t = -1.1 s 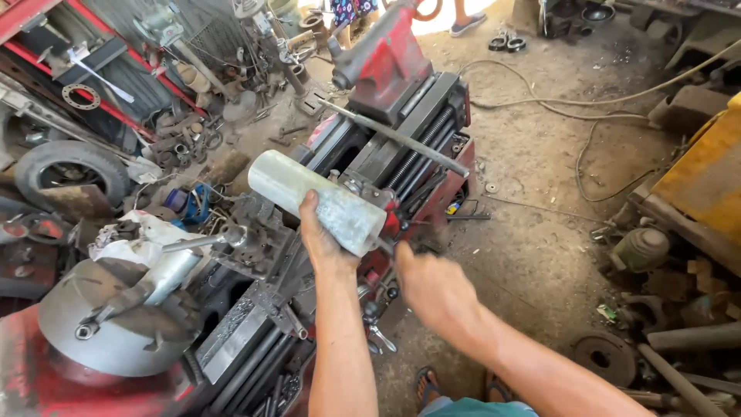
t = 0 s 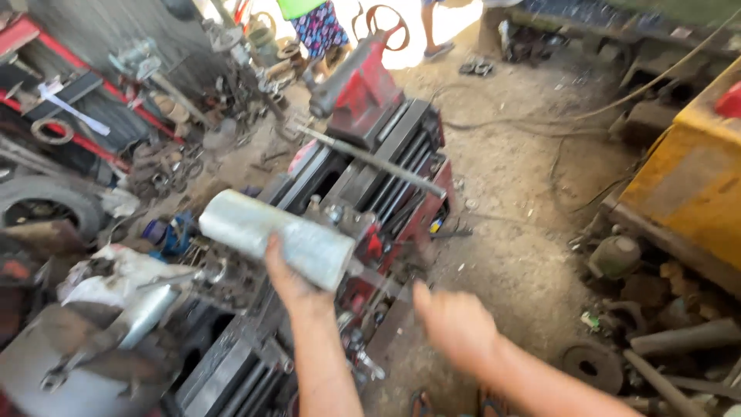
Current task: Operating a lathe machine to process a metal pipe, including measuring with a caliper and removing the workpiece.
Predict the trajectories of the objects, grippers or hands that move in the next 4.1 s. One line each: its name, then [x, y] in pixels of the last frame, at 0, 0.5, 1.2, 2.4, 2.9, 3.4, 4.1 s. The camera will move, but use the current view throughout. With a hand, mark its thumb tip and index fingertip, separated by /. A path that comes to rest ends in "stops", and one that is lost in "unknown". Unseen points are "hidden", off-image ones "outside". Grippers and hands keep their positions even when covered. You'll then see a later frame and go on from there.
short galvanized metal pipe: [277, 240] [281, 233] [288, 237] hidden outside [192, 150] [216, 241]
metal file with black handle: [384, 284] [372, 257] [374, 305] outside outside stops
left hand: [277, 235]/[292, 223] [285, 204]/[292, 215] [290, 218]/[294, 233] unknown
right hand: [434, 319]/[421, 288] [415, 278]/[402, 268] [420, 337]/[413, 326] outside outside [197, 194]/[180, 164] [211, 256]/[197, 243]

